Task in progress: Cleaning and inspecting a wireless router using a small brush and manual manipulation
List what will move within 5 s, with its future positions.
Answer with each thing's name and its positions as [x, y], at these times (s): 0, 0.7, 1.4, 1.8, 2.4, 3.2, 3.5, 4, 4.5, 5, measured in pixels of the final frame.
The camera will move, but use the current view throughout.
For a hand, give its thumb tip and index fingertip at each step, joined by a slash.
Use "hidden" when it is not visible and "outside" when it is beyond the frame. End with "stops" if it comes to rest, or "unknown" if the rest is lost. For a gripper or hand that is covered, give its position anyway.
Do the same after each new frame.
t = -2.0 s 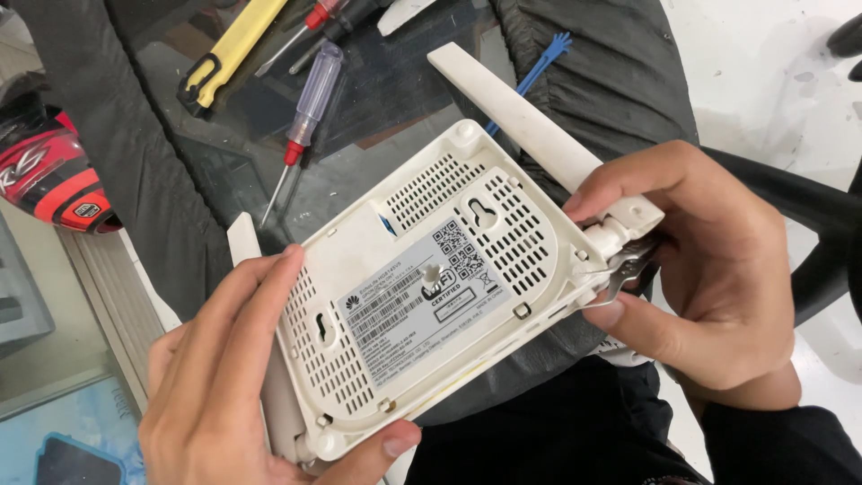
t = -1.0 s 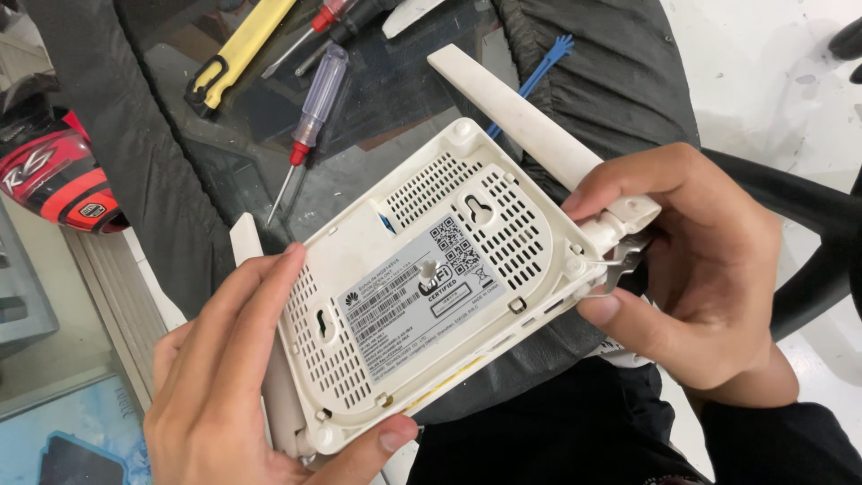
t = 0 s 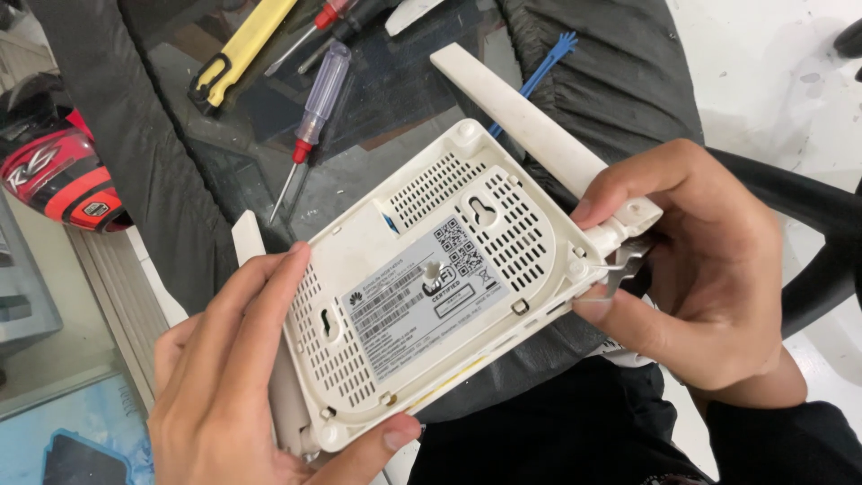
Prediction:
white wireless router: [423, 288] [423, 286] [429, 282] [429, 279] [428, 280] [431, 293] [434, 296] [438, 300] [432, 295] [431, 294]
curved metal tweezers: [621, 268] [629, 265] [635, 341] [594, 352] [602, 345] [658, 331] [644, 344] [624, 341] [588, 356] [585, 361]
left hand: [421, 416]/[296, 251] [418, 416]/[293, 250] [413, 407]/[294, 245] [413, 407]/[296, 241] [415, 413]/[291, 246] [414, 427]/[289, 261] [412, 430]/[290, 266] [412, 426]/[292, 264] [405, 429]/[293, 264] [402, 435]/[289, 265]
right hand: [582, 293]/[596, 215] [582, 284]/[592, 203] [611, 317]/[632, 306] [602, 338]/[609, 325] [612, 328]/[621, 317] [663, 318]/[672, 311] [660, 317]/[659, 317] [628, 329]/[641, 308] [601, 343]/[608, 328] [583, 331]/[601, 336]

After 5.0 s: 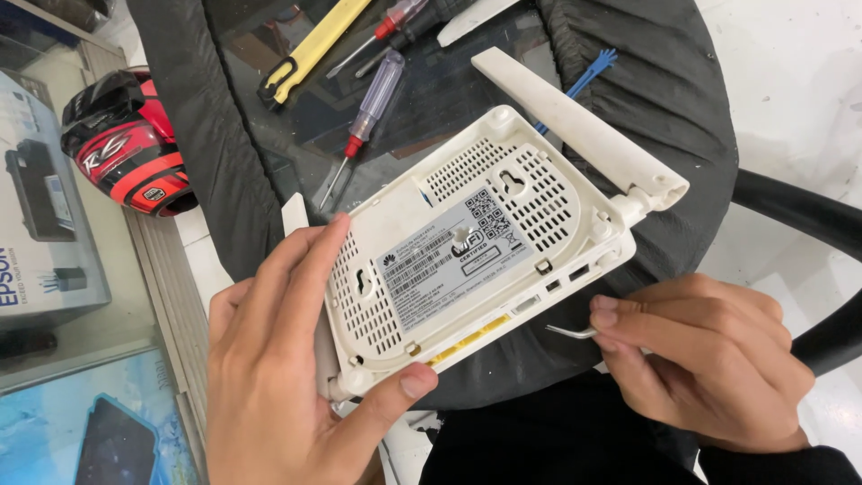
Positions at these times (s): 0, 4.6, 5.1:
white wireless router: [459, 252] [529, 316] [529, 316]
curved metal tweezers: [599, 334] [720, 411] [670, 368]
right hand: [599, 306]/[616, 311] [698, 373]/[727, 364] [653, 340]/[686, 342]

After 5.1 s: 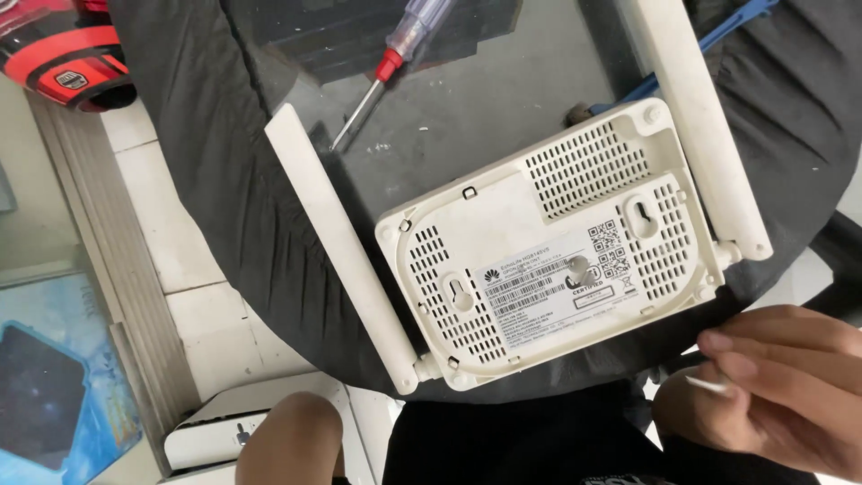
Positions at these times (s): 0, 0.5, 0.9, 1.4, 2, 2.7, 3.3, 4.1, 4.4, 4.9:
white wireless router: [547, 245] [547, 245] [547, 245] [564, 251] [586, 250] [594, 244] [577, 232] [576, 239] [585, 242] [581, 232]
curved metal tweezers: [722, 385] [715, 361] [686, 378] [628, 399] [579, 381] [692, 360] [638, 6] [558, 42] stops
right hand: [719, 366]/[734, 362] [722, 356]/[732, 342] [687, 370]/[705, 357] [658, 426]/[624, 389] [620, 414]/[576, 384] [717, 367]/[718, 329] outside [633, 364]/[627, 135] [641, 343]/[628, 118] [635, 348]/[629, 128]

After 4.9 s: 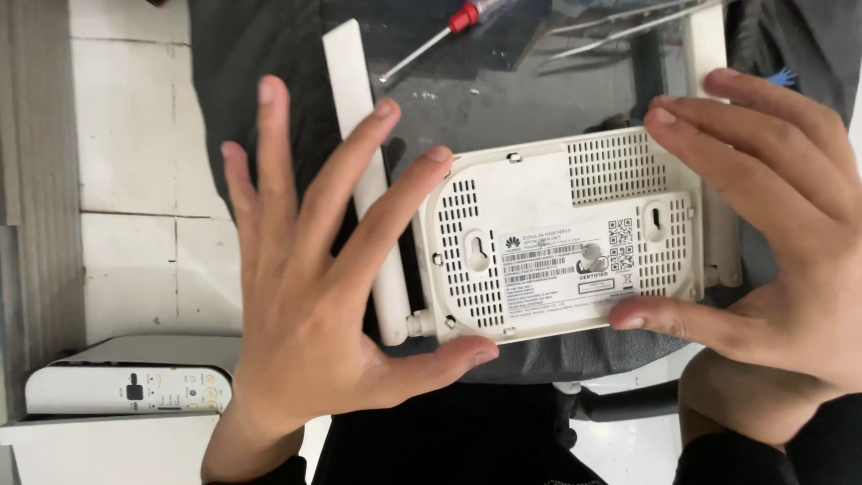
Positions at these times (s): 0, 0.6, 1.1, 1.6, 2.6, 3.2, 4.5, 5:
white wireless router: [562, 237] [559, 235] [546, 235] [545, 238] stops
left hand: [505, 349]/[443, 160] [497, 345]/[435, 163] [485, 354]/[428, 175] stops
right hand: [614, 328]/[662, 129] [611, 326]/[658, 124] [576, 359]/[587, 273] [591, 380]/[619, 290] [529, 385]/[534, 257] [607, 389]/[645, 259] [615, 390]/[621, 281] [592, 381]/[601, 289]

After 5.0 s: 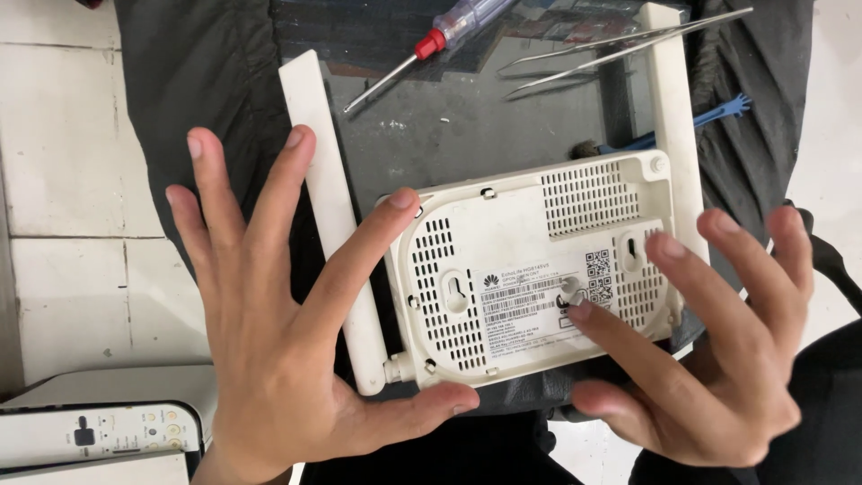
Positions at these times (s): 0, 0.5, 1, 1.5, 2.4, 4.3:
white wireless router: [535, 268] [534, 272] [534, 269] [529, 274] [527, 273] [522, 288]
left hand: [477, 392]/[405, 201] [477, 394]/[404, 205] [479, 392]/[408, 204] [477, 398]/[407, 202] [476, 396]/[408, 203] [307, 441]/[199, 236]
right hand: [586, 408]/[588, 308] [578, 407]/[580, 291] [616, 336]/[639, 281] [569, 274]/[620, 211] [626, 327]/[600, 301] [765, 271]/[760, 234]

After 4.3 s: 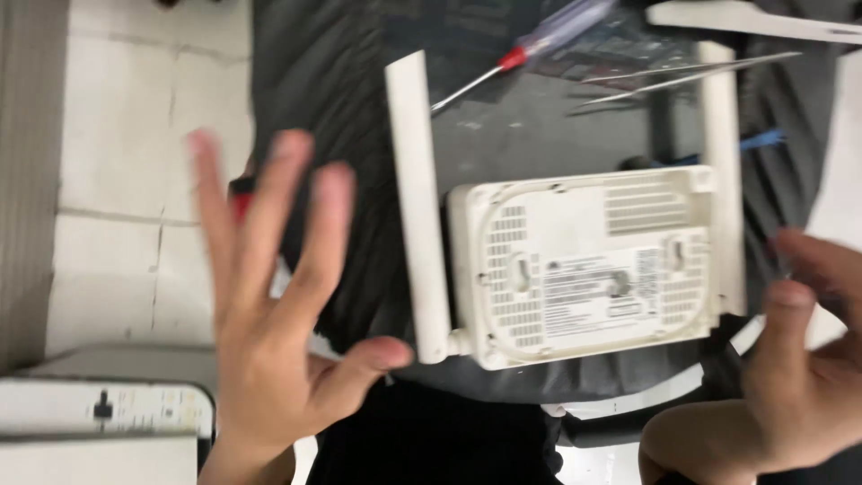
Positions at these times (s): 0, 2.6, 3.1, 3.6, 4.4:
curved metal tweezers: [683, 78] hidden hidden [703, 112] [734, 77]

